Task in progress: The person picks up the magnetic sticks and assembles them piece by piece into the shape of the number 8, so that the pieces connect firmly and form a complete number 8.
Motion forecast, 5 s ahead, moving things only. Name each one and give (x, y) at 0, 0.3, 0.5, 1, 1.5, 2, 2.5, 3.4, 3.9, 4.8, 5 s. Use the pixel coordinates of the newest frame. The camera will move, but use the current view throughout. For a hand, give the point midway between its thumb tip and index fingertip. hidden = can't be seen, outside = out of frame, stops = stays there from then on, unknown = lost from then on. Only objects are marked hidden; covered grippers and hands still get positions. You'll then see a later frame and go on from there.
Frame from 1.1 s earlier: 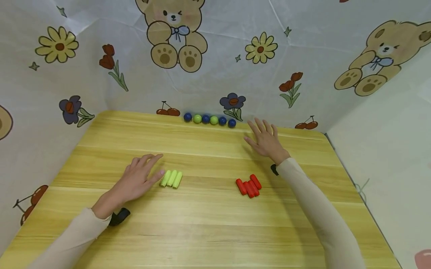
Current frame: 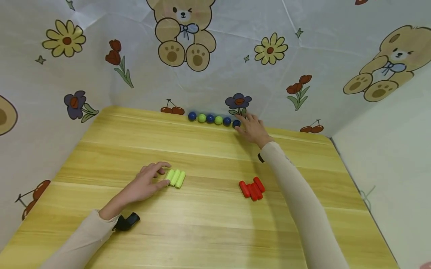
blue magnetic ball: (236, 124) (236, 124) (236, 124) (239, 128) (237, 136) (238, 144) (235, 158) (231, 167) stops
yellow-green magnetic stick: (169, 176) (169, 176) (169, 176) (167, 175) (167, 175) (166, 174) (166, 169) (188, 159) (204, 161) (215, 166) (216, 165)
left hand: (172, 175) (171, 176) (171, 176) (170, 175) (169, 175) (168, 176) (167, 170) (190, 160) (206, 163) (217, 167) (218, 167)
right hand: (239, 121) (240, 122) (240, 123) (239, 128) (237, 138) (238, 146) (234, 160) (231, 169) stops

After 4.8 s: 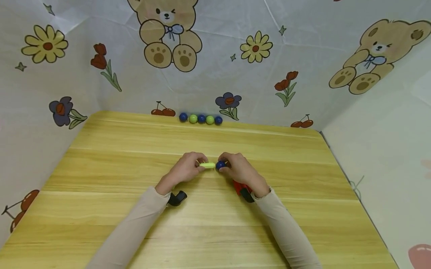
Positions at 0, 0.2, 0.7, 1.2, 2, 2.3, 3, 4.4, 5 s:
blue magnetic ball: (183, 117) (183, 117) (183, 117) (183, 117) (183, 117) (184, 116) (186, 120) (187, 154) (193, 162)
left hand: (209, 166) (210, 166) (210, 164) (196, 145) (182, 117) (184, 115) (187, 118) (191, 153) (196, 163)

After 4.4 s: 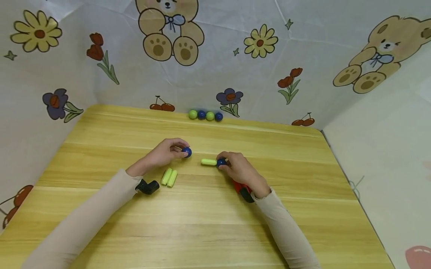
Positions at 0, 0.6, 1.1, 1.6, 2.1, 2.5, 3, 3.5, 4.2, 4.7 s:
blue magnetic ball: (187, 152) (193, 160) stops
yellow-green magnetic stick: (172, 178) (172, 178) (172, 178) (172, 178) (172, 178) (172, 178) (173, 179) (172, 180) (176, 176) (182, 174)
left hand: (190, 151) (195, 161) (197, 160) (196, 161) (185, 168) (177, 179) (179, 183) (178, 184) (182, 178) (187, 177)

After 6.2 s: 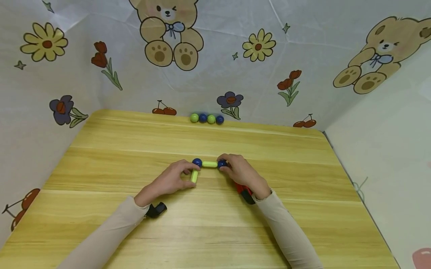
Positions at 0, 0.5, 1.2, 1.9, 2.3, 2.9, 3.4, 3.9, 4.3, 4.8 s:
green magnetic ball: (194, 117) (194, 117) (194, 117) (195, 117) (195, 119) (196, 121) (196, 124) (191, 133) (190, 152) (184, 178)
left hand: (200, 179) (188, 149) (190, 118) (198, 116) (199, 119) (198, 119) (199, 123) (196, 132) (196, 153) (191, 180)

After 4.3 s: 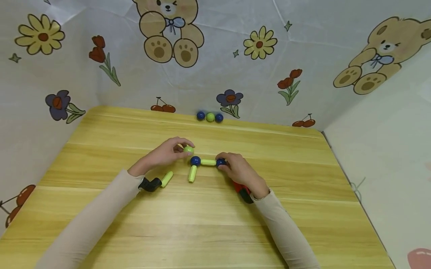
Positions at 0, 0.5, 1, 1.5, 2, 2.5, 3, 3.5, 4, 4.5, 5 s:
green magnetic ball: (189, 150) (183, 176) (185, 181) (187, 186) (188, 186) (189, 185) (190, 185) stops
red magnetic stick: (238, 187) (238, 187) (238, 187) (238, 187) (238, 187) (238, 187) (238, 187) (238, 187) (238, 187) (236, 183) (230, 180)
left hand: (195, 152) (190, 178) (192, 184) (195, 188) (198, 188) (198, 189) (198, 190) (199, 189) (198, 188) (198, 185) (198, 184)
right hand: (219, 164) (219, 164) (219, 164) (219, 164) (219, 164) (219, 164) (219, 164) (223, 162) (235, 176) (239, 187) (233, 182)

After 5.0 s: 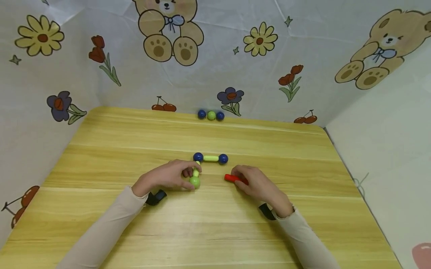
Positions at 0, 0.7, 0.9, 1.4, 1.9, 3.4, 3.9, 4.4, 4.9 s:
red magnetic stick: (232, 178) (221, 176) (217, 178) (209, 182) stops
right hand: (235, 180) (222, 178) (218, 180) (211, 183) (211, 184) (231, 140) (225, 121) (222, 116) (224, 119)

